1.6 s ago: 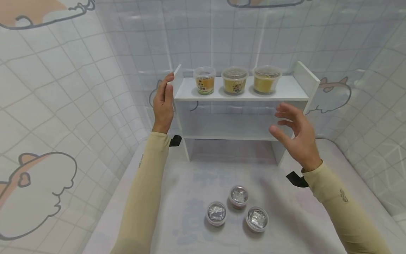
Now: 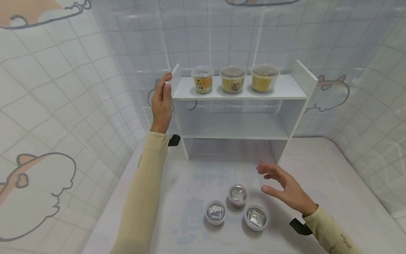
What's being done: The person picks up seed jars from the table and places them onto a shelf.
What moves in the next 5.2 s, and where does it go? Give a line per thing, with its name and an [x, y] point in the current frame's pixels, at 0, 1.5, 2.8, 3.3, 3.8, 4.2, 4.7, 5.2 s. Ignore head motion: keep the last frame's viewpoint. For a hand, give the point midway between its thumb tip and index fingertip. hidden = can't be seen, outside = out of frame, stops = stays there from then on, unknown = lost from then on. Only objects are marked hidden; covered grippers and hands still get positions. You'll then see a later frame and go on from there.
small clear seed jar with red and black label: [256, 218] [256, 218] [256, 218] [258, 214] [262, 207] [264, 198] [262, 183] [256, 174]
right hand: [258, 178] [251, 215] [252, 218] [254, 214] [258, 206] [260, 197] [259, 182] [253, 174]

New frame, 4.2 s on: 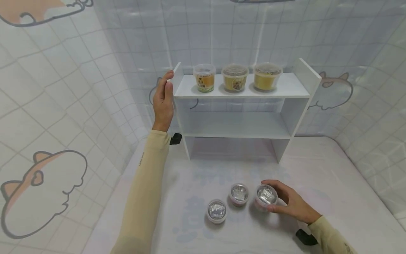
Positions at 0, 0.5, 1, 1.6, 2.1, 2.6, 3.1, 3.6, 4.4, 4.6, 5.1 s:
small clear seed jar with red and black label: [266, 198] [264, 183] [258, 173] [247, 164] [237, 154] [224, 145] [221, 135] [214, 127] [205, 119] stops
right hand: [262, 196] [261, 182] [254, 173] [245, 163] [233, 153] [221, 143] [217, 133] [209, 123] [201, 114] stops

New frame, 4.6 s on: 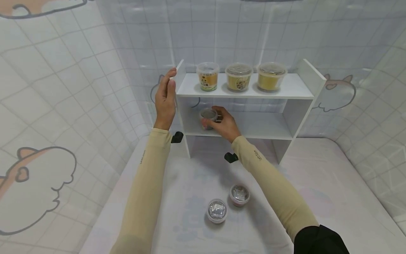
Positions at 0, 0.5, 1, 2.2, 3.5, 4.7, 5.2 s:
right hand: [203, 113] [205, 113] [210, 113] [215, 126] [227, 156] [232, 184] [232, 191]

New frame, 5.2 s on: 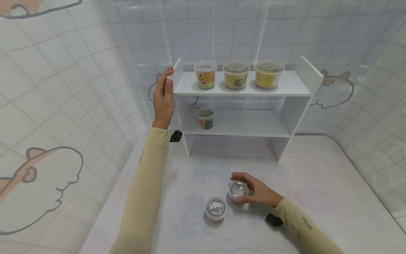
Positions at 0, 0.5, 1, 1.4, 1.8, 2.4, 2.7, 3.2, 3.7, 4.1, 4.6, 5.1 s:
small clear seed jar with red label: [238, 192] [238, 192] [239, 192] [239, 192] [238, 190] [238, 183] [237, 180] [238, 169] [237, 160] [237, 154] [236, 145] [233, 137]
right hand: [231, 188] [232, 189] [232, 192] [233, 192] [232, 191] [231, 183] [230, 180] [231, 168] [231, 158] [232, 152] [231, 143] [229, 134]

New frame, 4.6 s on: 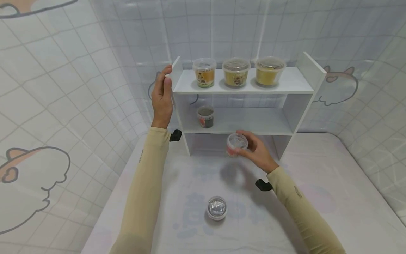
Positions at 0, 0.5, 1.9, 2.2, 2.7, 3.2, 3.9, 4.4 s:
small clear seed jar with red label: [237, 145] [233, 136] [231, 116] [230, 115] stops
right hand: [232, 142] [229, 133] [226, 110] [224, 109] [222, 110] [223, 111] [229, 113] [234, 118]

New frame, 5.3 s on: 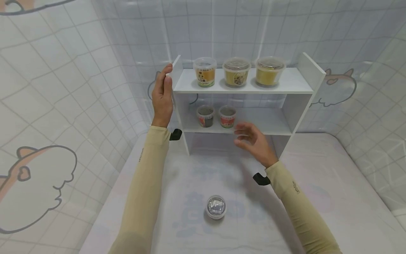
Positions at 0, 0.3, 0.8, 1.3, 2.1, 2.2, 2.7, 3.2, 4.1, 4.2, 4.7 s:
small clear seed jar with silver foil top: [216, 207] [216, 207] [216, 207] [216, 207] [216, 207] [216, 207] [216, 207] [216, 206] [217, 201] [217, 200] [220, 192]
right hand: [232, 134] [228, 142] [218, 159] [212, 178] [211, 200] [211, 201] [210, 205] [211, 207] [212, 201] [212, 199] [216, 190]

